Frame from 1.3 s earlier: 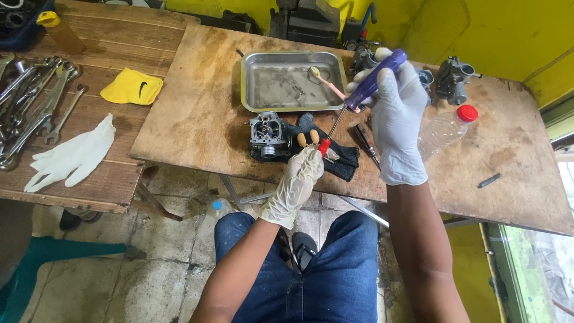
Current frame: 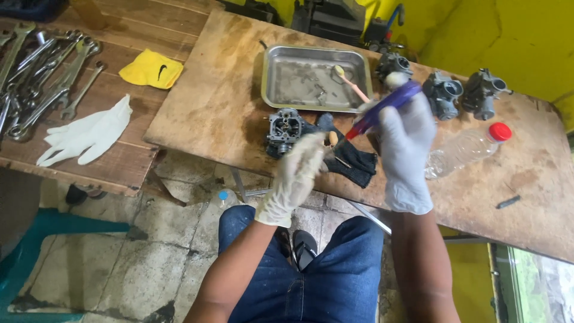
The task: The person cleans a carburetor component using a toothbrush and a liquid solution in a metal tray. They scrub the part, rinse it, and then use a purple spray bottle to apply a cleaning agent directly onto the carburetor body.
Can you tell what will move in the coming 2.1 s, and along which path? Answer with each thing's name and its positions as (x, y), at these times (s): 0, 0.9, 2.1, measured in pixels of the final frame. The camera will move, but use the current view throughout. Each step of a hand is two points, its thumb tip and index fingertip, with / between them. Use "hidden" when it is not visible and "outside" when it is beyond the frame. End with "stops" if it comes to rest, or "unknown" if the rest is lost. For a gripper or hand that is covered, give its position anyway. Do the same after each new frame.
purple-handled screwdriver: (375, 115) (297, 85) (296, 86)
left hand: (315, 144)/(323, 139) (287, 137)/(271, 111) (288, 135)/(275, 111)
right hand: (382, 105)/(392, 75) (299, 89)/(305, 45) (294, 87)/(297, 46)

